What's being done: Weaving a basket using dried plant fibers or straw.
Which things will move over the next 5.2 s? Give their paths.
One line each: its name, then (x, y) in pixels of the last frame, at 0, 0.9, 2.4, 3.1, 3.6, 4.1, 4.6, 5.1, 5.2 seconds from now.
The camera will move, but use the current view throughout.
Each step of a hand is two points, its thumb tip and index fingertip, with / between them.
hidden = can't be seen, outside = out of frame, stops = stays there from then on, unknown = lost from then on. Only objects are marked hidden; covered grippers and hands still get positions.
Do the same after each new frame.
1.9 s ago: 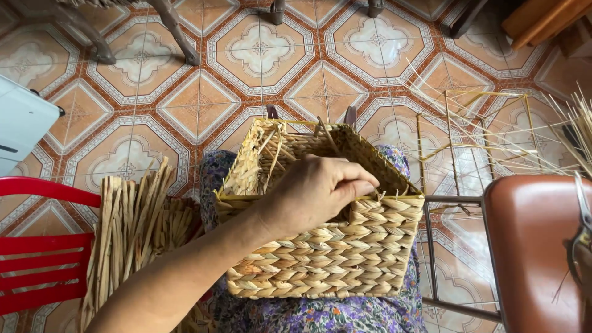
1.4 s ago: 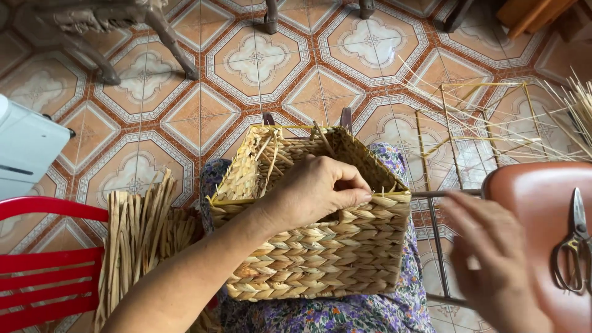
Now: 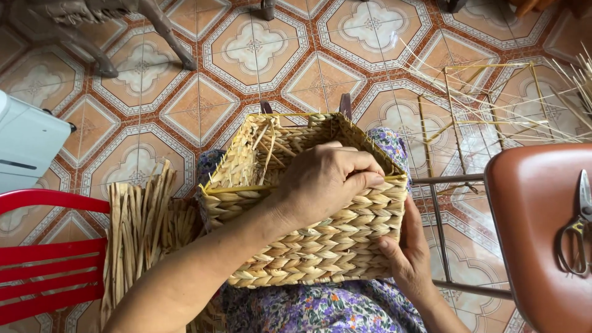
woven rectangular basket: (303, 202) (322, 110) (316, 155) (322, 165) (322, 167) (325, 170) (330, 171) stops
metal scissors: (579, 225) (579, 225) hidden (366, 216) (367, 219) (367, 217) (396, 223) (402, 221) (408, 226)
short dried stalk piece: hidden (355, 155) (353, 183) (349, 189) (349, 188) (339, 172) (348, 188) (344, 185) (367, 203)
long dried stalk piece: hidden (334, 149) (334, 149) (334, 149) (334, 149) (334, 149) (354, 161) stops
left hand: (379, 185)/(375, 175) (338, 180)/(332, 172) (350, 210)/(343, 214) (351, 209)/(346, 211) (351, 207)/(346, 209) (344, 196)/(342, 201) (364, 208)/(358, 214) (350, 206)/(347, 208) (357, 221)/(351, 222)
right hand: (380, 239)/(404, 197) (384, 199)/(391, 178) unknown

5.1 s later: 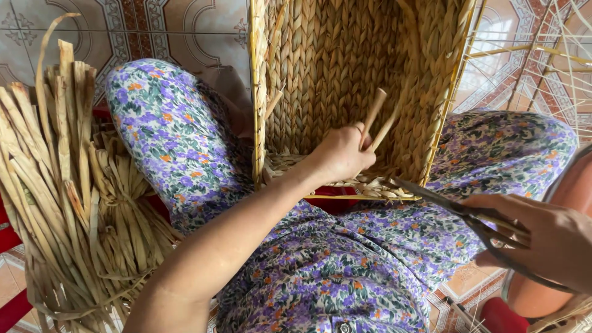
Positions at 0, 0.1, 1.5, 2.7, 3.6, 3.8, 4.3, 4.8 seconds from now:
woven rectangular basket: (353, 93) (353, 93) (362, 97) (365, 98) (361, 98) (362, 98) (361, 95) (360, 93)
metal scissors: (470, 219) (473, 226) (434, 218) (467, 221) (439, 212) (439, 211) (435, 209) (442, 210)
short dried stalk piece: (372, 116) (397, 149) (387, 145) (408, 152) (401, 176) (401, 180) (402, 172) (402, 151)
long dried stalk piece: (407, 79) (408, 80) (401, 83) (393, 84) (386, 93) (387, 93) (389, 88) (388, 83)
left hand: (375, 152)/(367, 150) (377, 172)/(367, 169) (384, 165)/(374, 174) (389, 149)/(385, 146) (384, 184)/(376, 172) (384, 183)/(378, 173) (387, 183)/(377, 170) (377, 152)/(367, 147)
right hand: (472, 258)/(468, 206) (472, 264)/(466, 209) (437, 244)/(431, 201) (468, 254)/(464, 209) (435, 240)/(439, 199) (439, 233)/(436, 198) (429, 232)/(432, 198) (436, 237)/(436, 197)

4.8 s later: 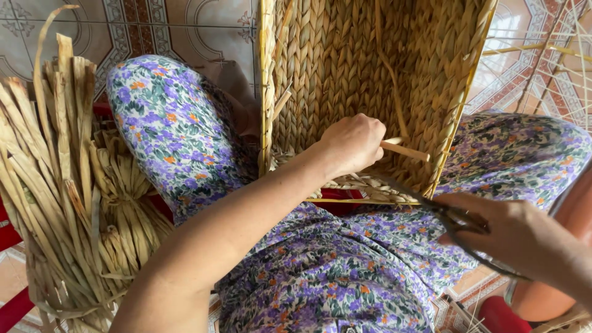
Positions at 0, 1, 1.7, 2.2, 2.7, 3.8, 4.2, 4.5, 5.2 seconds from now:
woven rectangular basket: (365, 93) (365, 93) (367, 61) (362, 51) (345, 58) (322, 24) (324, 34) (319, 37) (319, 37)
metal scissors: (444, 213) (447, 191) (434, 178) (426, 171) (422, 164) (432, 152) (383, 169) (378, 170) (369, 157)
short dried stalk piece: (404, 151) (371, 96) outside (39, 301) hidden hidden hidden hidden hidden
long dried stalk piece: (392, 81) (389, 39) outside outside hidden hidden hidden hidden hidden
short dried stalk piece: hidden hidden hidden hidden hidden (388, 142) (388, 142) (388, 142) (325, 76)
left hand: (380, 152)/(369, 146) (357, 89)/(364, 86) outside (64, 282)/(67, 266) (85, 183)/(46, 125) (238, 71)/(191, 6) (252, 70)/(196, 6) (322, 94)/(307, 61) (326, 95)/(314, 100)
right hand: (437, 239)/(438, 199) (434, 224)/(443, 179) (414, 191)/(433, 164) (407, 184)/(432, 161) (400, 182)/(431, 158) (417, 176)/(444, 142) (375, 196)/(396, 158) (375, 196)/(389, 160) (370, 181)/(375, 144)

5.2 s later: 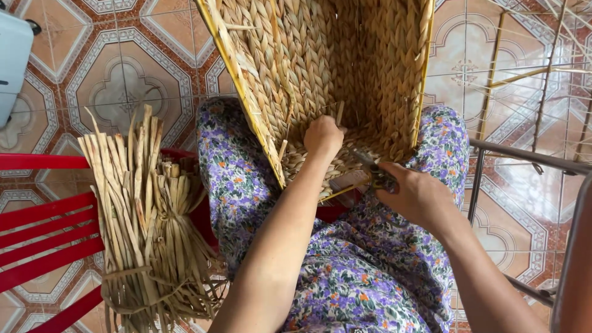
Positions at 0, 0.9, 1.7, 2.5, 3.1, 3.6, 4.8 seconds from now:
metal scissors: (377, 172) (390, 179) (390, 167) (384, 154) (377, 144) (397, 173) (387, 168)
short dried stalk piece: (339, 115) (352, 117) (354, 119) (353, 116) (351, 110) (368, 123) (343, 98)
left hand: (343, 130)/(335, 136) (345, 124)/(343, 125) (349, 130)/(344, 129) (356, 131)/(344, 130) (355, 124)/(346, 127) (361, 136)/(357, 130) (338, 111)/(335, 112)
right hand: (380, 193)/(383, 161) (392, 212)/(396, 171) (385, 190)/(394, 155) (378, 174)/(388, 144) (374, 159)/(383, 154) (397, 200)/(408, 166) (389, 182)/(392, 152)

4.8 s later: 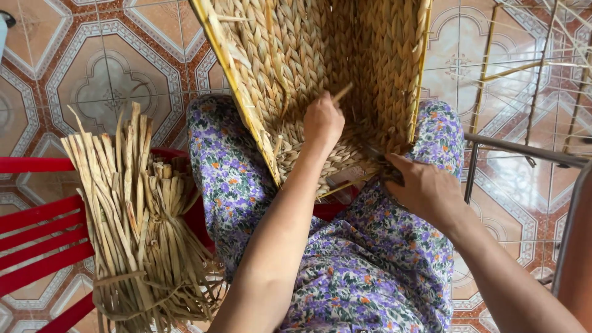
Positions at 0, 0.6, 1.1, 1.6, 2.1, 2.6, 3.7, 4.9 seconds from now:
metal scissors: (387, 166) (383, 176) (358, 172) (354, 173) (336, 169) (349, 159) (364, 195) (399, 168)
short dried stalk piece: (340, 94) (341, 128) (341, 119) (328, 133) (321, 127) hidden (329, 87) (331, 181)
left hand: (335, 109)/(333, 109) (337, 141)/(330, 146) (333, 129)/(325, 128) (314, 141)/(314, 144) (312, 137)/(310, 135) (313, 128)/(310, 133) (334, 100)/(334, 106) (327, 168)/(326, 167)
right hand: (389, 181)/(391, 150) (387, 196)/(387, 164) (362, 191)/(360, 162) (362, 191)/(359, 162) (339, 183)/(338, 156) (353, 176)/(351, 149) (372, 219)/(372, 183) (394, 185)/(401, 156)

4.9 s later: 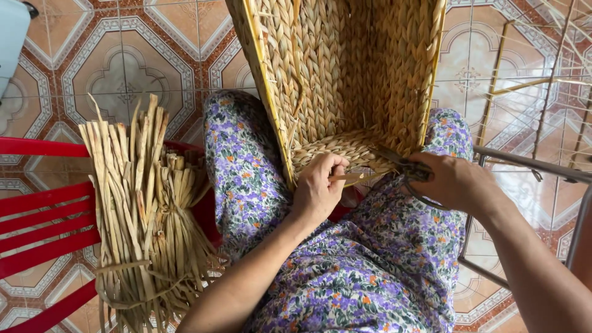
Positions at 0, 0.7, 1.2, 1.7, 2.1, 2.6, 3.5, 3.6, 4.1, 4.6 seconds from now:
woven rectangular basket: (344, 83) (341, 78) (342, 84) (342, 79) (347, 81) (334, 80) (327, 82) (326, 82) (345, 85) (349, 77)
metal scissors: (412, 170) (447, 88) (433, 92) (438, 90) (348, 164) (339, 162) (336, 164) (334, 164) (363, 169) (389, 181)
short dried stalk piece: (346, 177) (335, 186) (179, 124) hidden hidden hidden hidden hidden hidden hidden
left hand: (343, 164)/(342, 163) (344, 168)/(344, 165) (201, 123)/(175, 103) (286, 111)/(247, 63) (287, 109)/(250, 57) (315, 137)/(315, 135) (301, 147)/(303, 137) (300, 146)/(303, 136) (318, 145)/(316, 145) (309, 162)/(308, 162)
right hand: (406, 187)/(413, 159) (425, 108)/(452, 89) (417, 107)/(439, 92) (423, 110)/(443, 90) (351, 182)/(348, 148) (340, 176)/(335, 155) (333, 173)/(328, 159) (332, 172)/(327, 158) (361, 181)/(356, 149) (390, 210)/(382, 165)

